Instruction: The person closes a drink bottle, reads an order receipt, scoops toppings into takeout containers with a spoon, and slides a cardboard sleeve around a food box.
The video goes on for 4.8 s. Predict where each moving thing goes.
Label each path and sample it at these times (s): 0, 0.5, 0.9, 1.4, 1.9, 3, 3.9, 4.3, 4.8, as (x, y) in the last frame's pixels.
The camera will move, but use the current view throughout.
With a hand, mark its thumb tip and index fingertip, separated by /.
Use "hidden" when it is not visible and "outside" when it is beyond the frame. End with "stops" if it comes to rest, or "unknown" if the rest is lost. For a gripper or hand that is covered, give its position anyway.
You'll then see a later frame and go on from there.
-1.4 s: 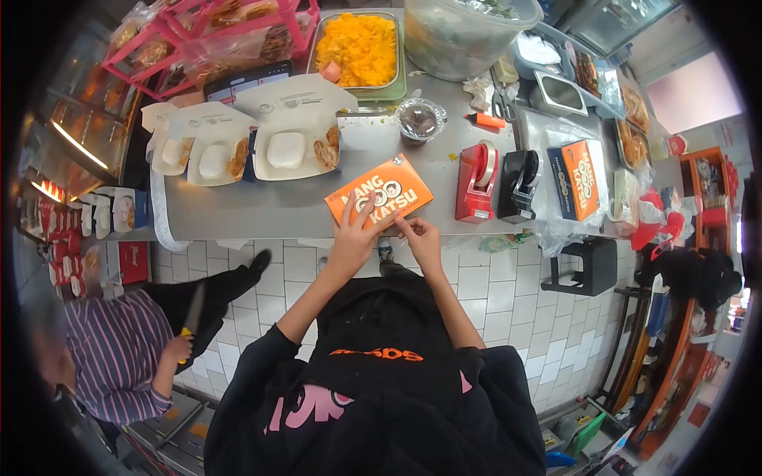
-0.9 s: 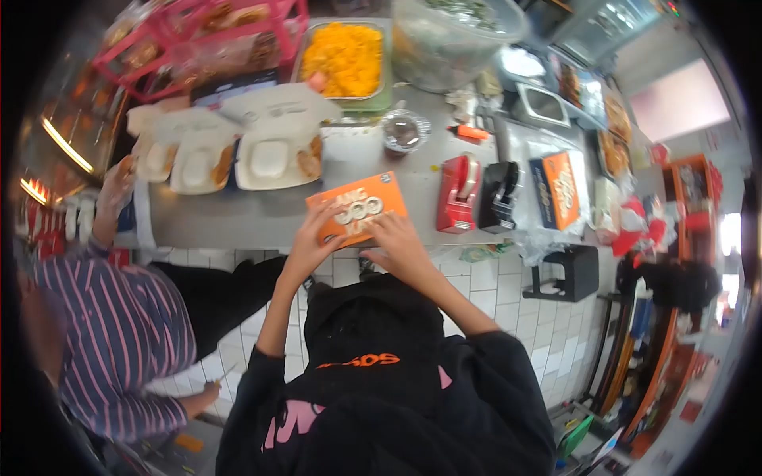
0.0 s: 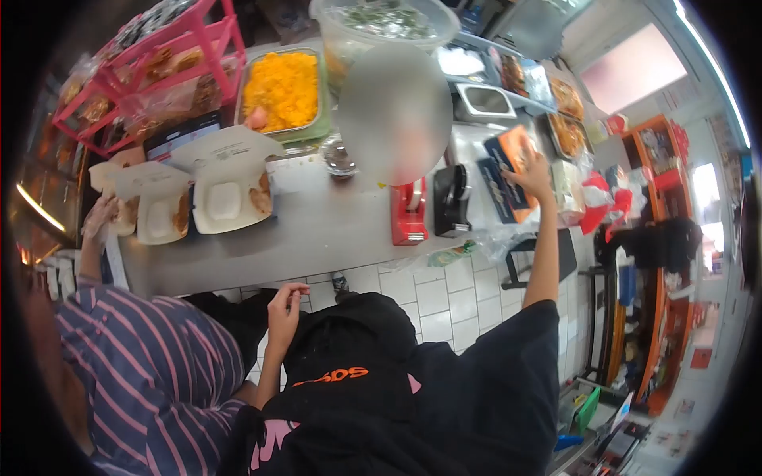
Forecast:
left hand: (297, 291)/(304, 288) (273, 302)/(279, 297) (278, 306)/(281, 300) (295, 316)/(294, 311) (304, 323)/(300, 319) unknown
right hand: (508, 173)/(532, 137) (506, 141)/(519, 117) (416, 149)/(411, 138) (405, 194)/(401, 186) (355, 257)/(350, 250) (360, 263)/(357, 253) (366, 265)/(365, 256) stops

